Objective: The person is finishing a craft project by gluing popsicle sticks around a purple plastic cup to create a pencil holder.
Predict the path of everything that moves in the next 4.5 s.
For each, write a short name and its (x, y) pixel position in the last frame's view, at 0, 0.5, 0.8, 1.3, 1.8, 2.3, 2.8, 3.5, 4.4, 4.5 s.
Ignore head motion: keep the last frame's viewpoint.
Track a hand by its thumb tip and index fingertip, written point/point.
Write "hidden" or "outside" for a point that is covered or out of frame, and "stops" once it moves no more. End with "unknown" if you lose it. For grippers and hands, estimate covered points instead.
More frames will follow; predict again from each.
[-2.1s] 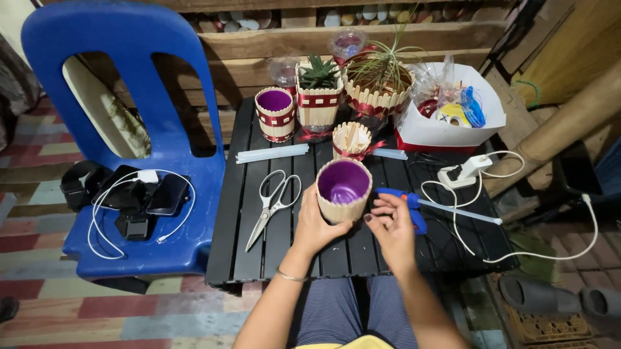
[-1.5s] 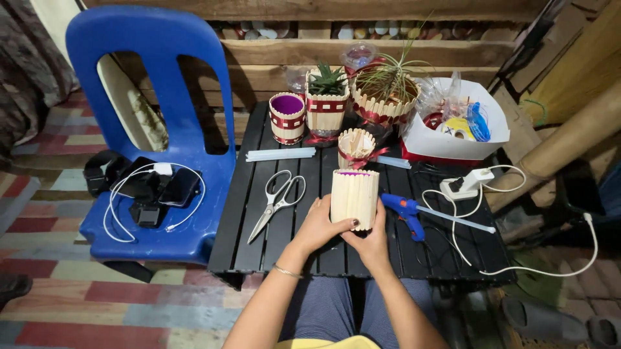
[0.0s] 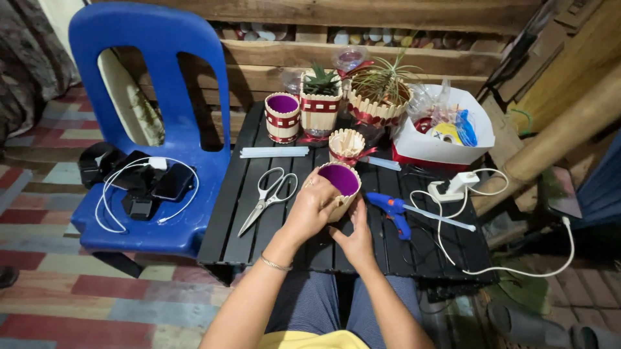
purple cup covered in plain popsicle sticks: (337, 189) (323, 207) (326, 210) (324, 211) (331, 214) (331, 215) (320, 203) (325, 195) (352, 210) (353, 211)
left hand: (343, 202)/(341, 197) (315, 191)/(314, 188) (306, 189)/(306, 189) (304, 193)/(312, 197) (308, 199)/(317, 203) (307, 200)/(316, 205) (293, 193)/(302, 189) (319, 193)/(315, 191) unknown
right hand: (326, 230)/(358, 193) (318, 244)/(348, 195) (315, 248)/(356, 194) (319, 250)/(358, 197) (322, 240)/(352, 199) (323, 240)/(352, 199) (335, 236)/(363, 199) (323, 235)/(357, 196) (338, 236)/(360, 206) (336, 238)/(359, 205)

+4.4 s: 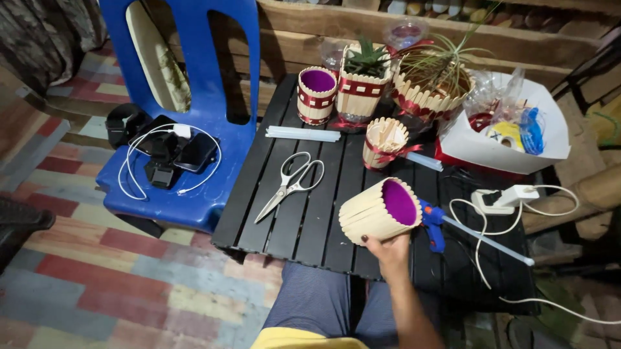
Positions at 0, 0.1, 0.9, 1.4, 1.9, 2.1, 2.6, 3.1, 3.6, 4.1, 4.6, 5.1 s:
purple cup covered in plain popsicle sticks: (379, 211) (380, 212) (368, 197) (365, 190) (360, 185) (362, 189) (362, 192) (361, 191) (356, 193) (389, 211) (384, 200) (363, 198)
right hand: (359, 238)/(388, 208) (357, 239)/(388, 206) (350, 225)/(377, 188) (386, 207)/(386, 180) (375, 206)/(383, 182) (379, 207)/(387, 181) (373, 215)/(385, 182) (373, 209)/(382, 181) (379, 220)/(387, 189) (426, 210)/(392, 180) (417, 210)/(386, 187) (380, 216)/(390, 186)

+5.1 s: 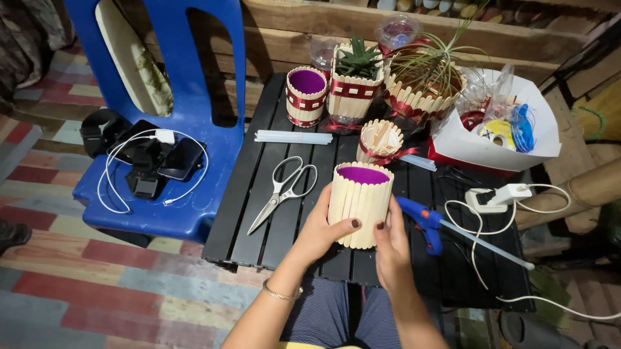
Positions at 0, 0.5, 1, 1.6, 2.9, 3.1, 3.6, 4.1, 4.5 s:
purple cup covered in plain popsicle sticks: (360, 205) (371, 203) (364, 207) (360, 207) (372, 241) (376, 244) (374, 240) (371, 228) (366, 226)
left hand: (359, 222)/(346, 180) (350, 206)/(352, 175) (373, 223)/(342, 171) (361, 212)/(360, 206) (376, 244)/(373, 234) (372, 249)/(372, 241) (372, 244)/(371, 246) (370, 261)/(357, 191) (368, 259)/(353, 198)
right hand: (378, 223)/(387, 190) (356, 231)/(392, 188) (343, 236)/(394, 194) (340, 239)/(390, 194) (382, 244)/(384, 236) (380, 247)/(383, 244) (377, 247)/(387, 254) (388, 217)/(386, 211) (379, 218)/(375, 213)

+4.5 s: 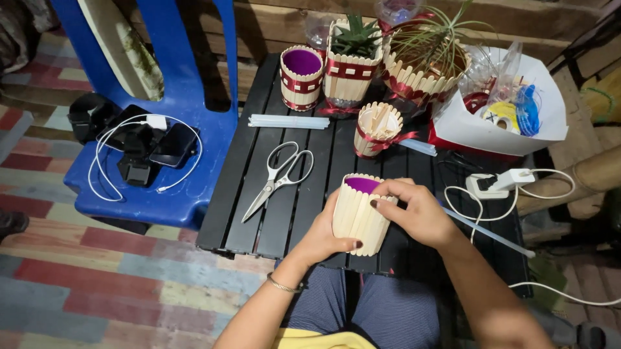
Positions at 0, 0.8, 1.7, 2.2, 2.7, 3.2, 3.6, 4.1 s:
purple cup covered in plain popsicle sticks: (363, 214) (365, 216) (361, 201) (361, 206) (358, 205) (357, 195) (362, 197) (359, 212)
left hand: (364, 248)/(350, 185) (366, 251)/(353, 188) (366, 239)/(336, 182) (359, 238)/(338, 178) (365, 237)/(341, 180) (361, 233)/(326, 171) (362, 235)/(335, 174) (367, 239)/(330, 177)
right hand: (377, 206)/(372, 200) (374, 222)/(371, 208) (356, 215)/(361, 218) (375, 196)/(372, 197) (370, 201)/(360, 188) (340, 226)/(377, 174) (374, 202)/(408, 155) (379, 119)/(382, 114)

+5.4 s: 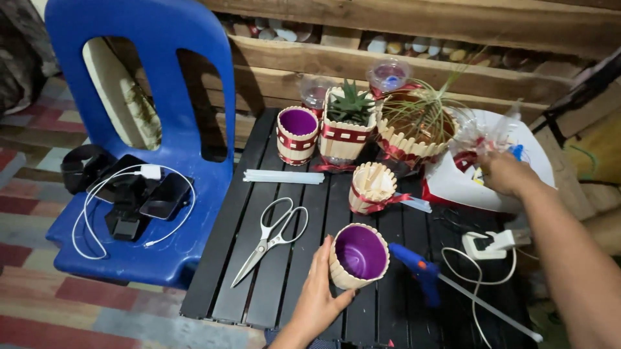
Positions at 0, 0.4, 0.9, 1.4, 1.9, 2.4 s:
yellow ribbon spool: (482, 173) (496, 181) (595, 99) (455, 313) (377, 345) outside
left hand: (354, 288)/(329, 235) (353, 288)/(329, 236) (345, 288)/(325, 234) (320, 289)/(324, 277) outside/(346, 337) outside
right hand: (491, 180)/(474, 162) (506, 186)/(493, 177) (586, 149)/(599, 137) (509, 317)/(500, 287) (408, 338)/(401, 328) outside/(377, 339)

